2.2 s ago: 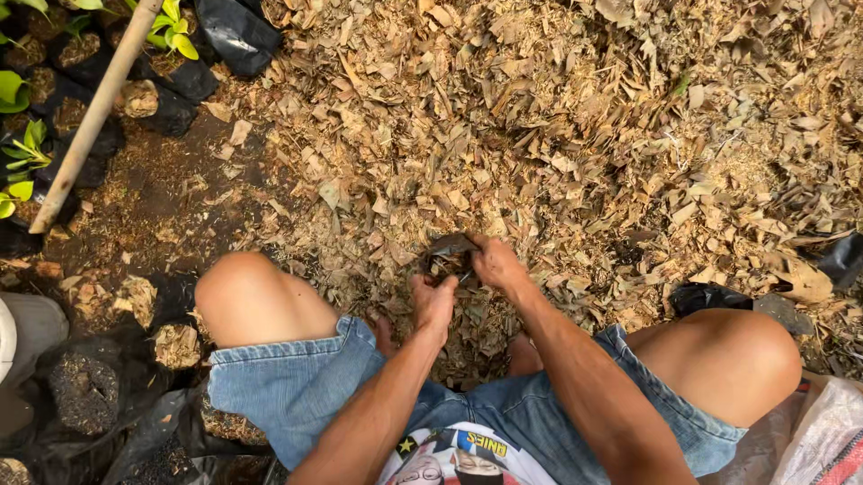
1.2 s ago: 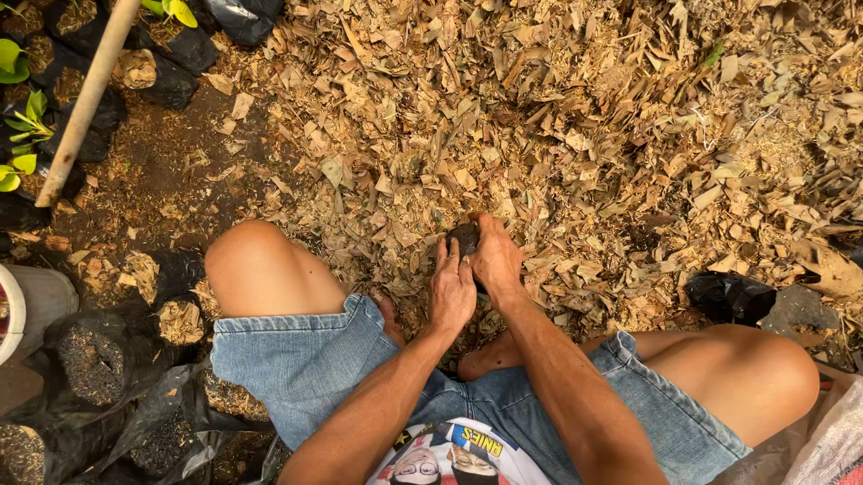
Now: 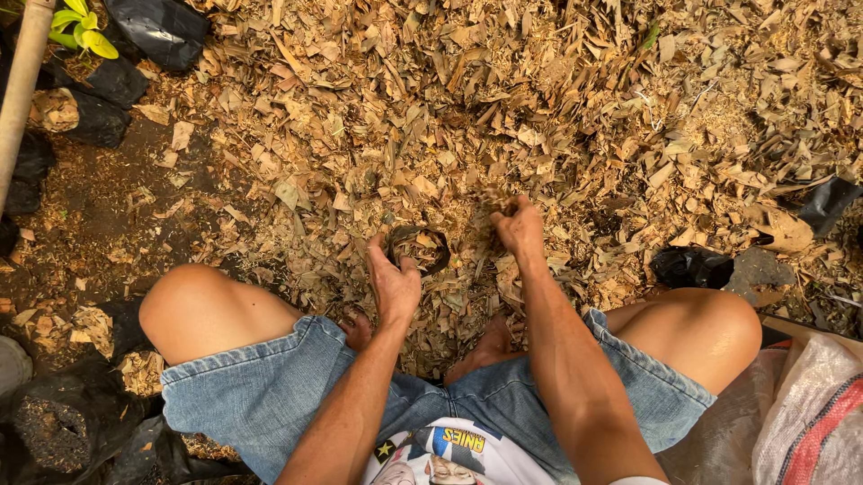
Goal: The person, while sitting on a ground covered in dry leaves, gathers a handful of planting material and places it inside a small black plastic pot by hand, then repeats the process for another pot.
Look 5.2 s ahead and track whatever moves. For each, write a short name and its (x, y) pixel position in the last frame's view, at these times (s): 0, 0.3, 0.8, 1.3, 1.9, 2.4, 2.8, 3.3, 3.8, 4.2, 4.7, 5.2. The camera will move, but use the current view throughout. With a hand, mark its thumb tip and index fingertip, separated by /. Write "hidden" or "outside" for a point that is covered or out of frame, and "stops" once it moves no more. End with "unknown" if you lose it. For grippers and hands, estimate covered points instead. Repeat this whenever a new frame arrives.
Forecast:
handful of dry leaf mulch: hidden hidden hidden (556, 216) (489, 228) (417, 243) hidden hidden hidden hidden hidden hidden
left hand: (404, 263)/(375, 239) (414, 263)/(411, 241) (412, 267)/(410, 238) (407, 269)/(410, 235) (399, 269)/(407, 235) (396, 268)/(402, 233) (397, 260)/(400, 232) (401, 254)/(391, 234) (399, 254)/(397, 241) (400, 256)/(400, 243) (400, 247)/(393, 233) (396, 249)/(390, 236)
right hand: (493, 215)/(501, 207) (530, 221)/(564, 213) (587, 214)/(615, 207) (538, 238)/(555, 222) (482, 216)/(484, 205) (422, 253)/(421, 229) (422, 268)/(406, 248) (418, 262)/(413, 253) (417, 308)/(407, 251) (427, 283)/(411, 256) (520, 210)/(520, 204) (528, 252)/(544, 232)

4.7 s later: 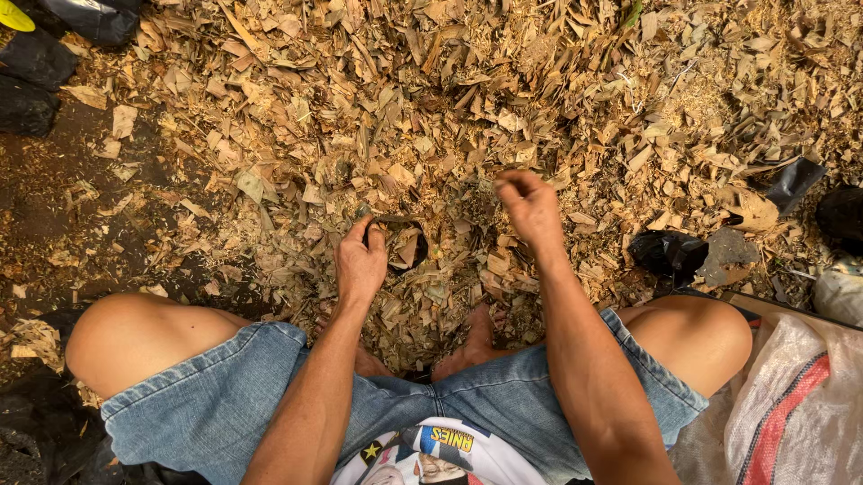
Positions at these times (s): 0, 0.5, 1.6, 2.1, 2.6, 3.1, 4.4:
small black plastic bag pot: (399, 242) (401, 241) (371, 203) (367, 206) (379, 206) (372, 203) (365, 211)
left hand: (375, 230)/(367, 215) (371, 232)/(364, 218) (371, 232)/(330, 208) (366, 228)/(323, 203) (352, 216)/(341, 206) (347, 216)/(340, 204) (364, 237)/(354, 239)
right hand: (500, 188)/(499, 181) (506, 230)/(522, 209) (394, 171)/(410, 141) (423, 166)/(434, 135) (373, 226)/(346, 197) (383, 237)/(363, 220) (396, 249)/(376, 224)

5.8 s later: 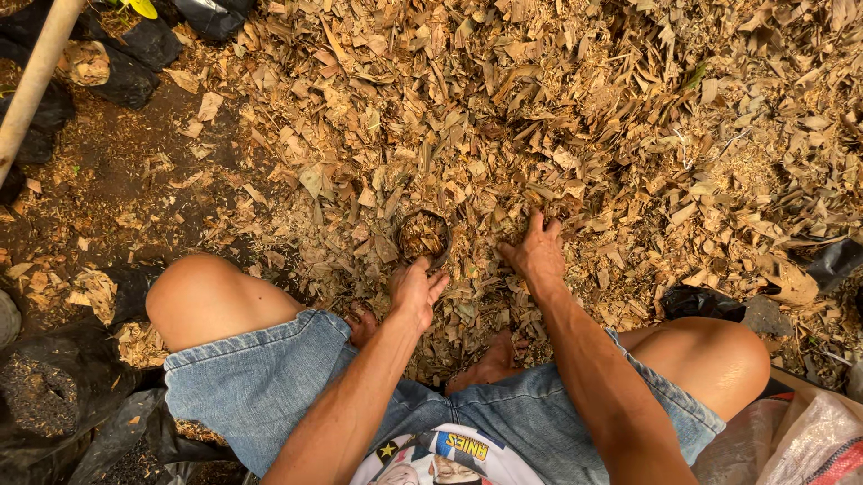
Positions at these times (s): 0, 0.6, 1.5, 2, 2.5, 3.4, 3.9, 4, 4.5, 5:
small black plastic bag pot: (422, 237) (431, 242) (426, 245) (422, 247) (425, 246) (425, 250) stops
left hand: (426, 261)/(430, 259) (441, 270)/(401, 270) (443, 262)/(393, 269) (422, 265)/(409, 262) (415, 262)/(412, 263) (440, 279)/(435, 278) (425, 272)/(423, 283) (422, 272)/(420, 284) (426, 271)/(411, 271) (412, 264)/(406, 267)
right hand: (505, 246)/(535, 215) (520, 220)/(523, 204) (434, 263)/(428, 219) (436, 263)/(417, 240) (439, 281)/(427, 259) (437, 260)/(433, 255) (450, 301)/(436, 272) (444, 294)/(434, 271) (433, 274)/(426, 257) (430, 283)/(412, 256)

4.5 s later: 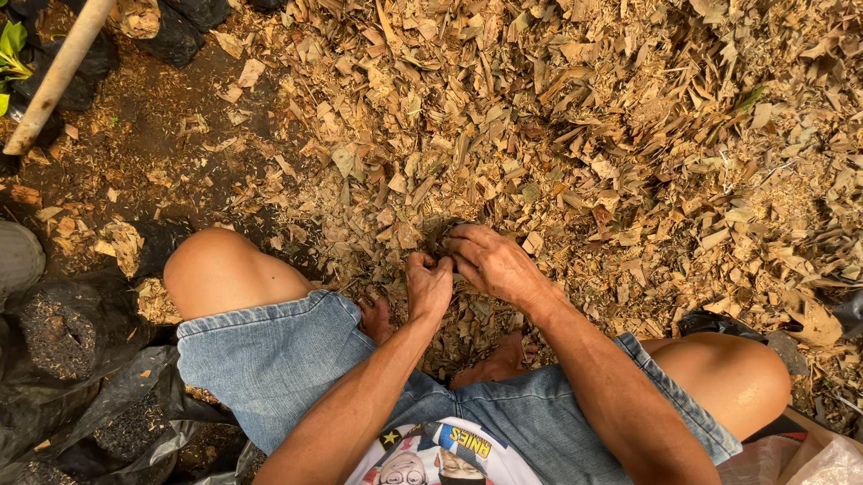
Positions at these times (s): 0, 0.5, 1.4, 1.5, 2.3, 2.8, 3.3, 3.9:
left hand: (449, 263)/(433, 261) (436, 254)/(429, 257) (444, 238)/(429, 217) (443, 237)/(435, 218) (431, 235)/(430, 232) (434, 246)/(422, 232) (454, 230)/(460, 220) (420, 229)/(422, 217)
right hand: (459, 267)/(454, 249) (455, 275)/(440, 246) (462, 285)/(456, 260) (457, 278)/(457, 252) (453, 283)/(446, 242) (487, 234)/(487, 230) (451, 288)/(462, 239) (475, 239)/(464, 217)

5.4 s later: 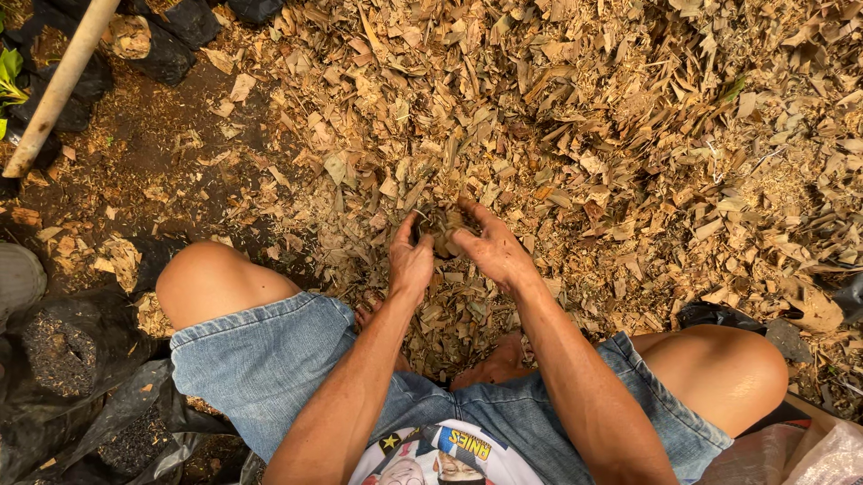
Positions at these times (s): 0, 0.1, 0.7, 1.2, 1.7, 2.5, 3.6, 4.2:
left hand: (428, 246)/(414, 221) (428, 233)/(413, 207) (426, 236)/(421, 214) (432, 235)/(417, 213) (431, 224)/(419, 212) (427, 231)/(425, 219) (439, 242)/(414, 220) (440, 243)/(415, 220)
right hand: (458, 240)/(463, 202) (453, 246)/(457, 202) (451, 238)/(438, 225) (458, 234)/(454, 213) (448, 230)/(446, 219) (439, 276)/(433, 237) (555, 229)/(567, 218) (550, 221)/(558, 211)

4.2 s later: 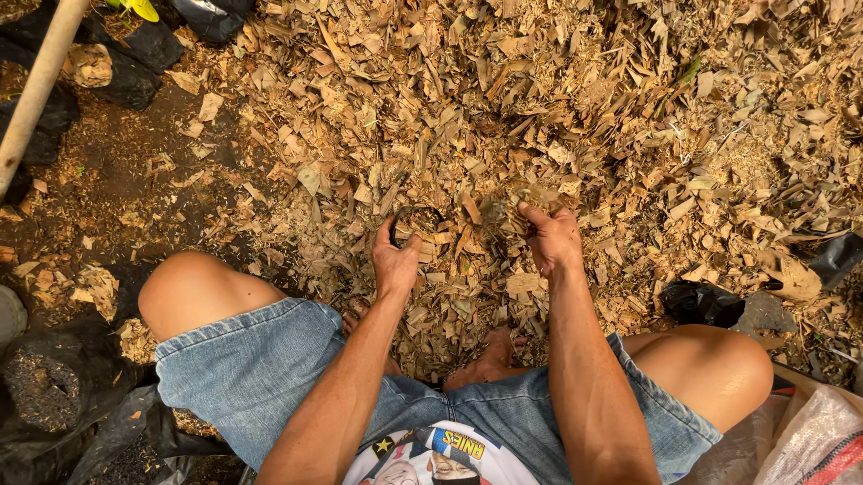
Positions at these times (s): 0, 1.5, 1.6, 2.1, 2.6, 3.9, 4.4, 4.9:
left hand: (417, 239)/(391, 218) (400, 231)/(391, 217) (400, 230)/(391, 219) (403, 232)/(399, 222) (399, 230)/(395, 218) (404, 235)/(398, 223) (411, 235)/(386, 219) (430, 265)/(418, 269)
right hand: (523, 208)/(530, 197) (420, 264)/(410, 235) (420, 274)/(410, 234) (415, 283)/(412, 250) (431, 236)/(421, 230) (425, 238)/(413, 224) (439, 278)/(434, 258) (431, 254)/(427, 199)

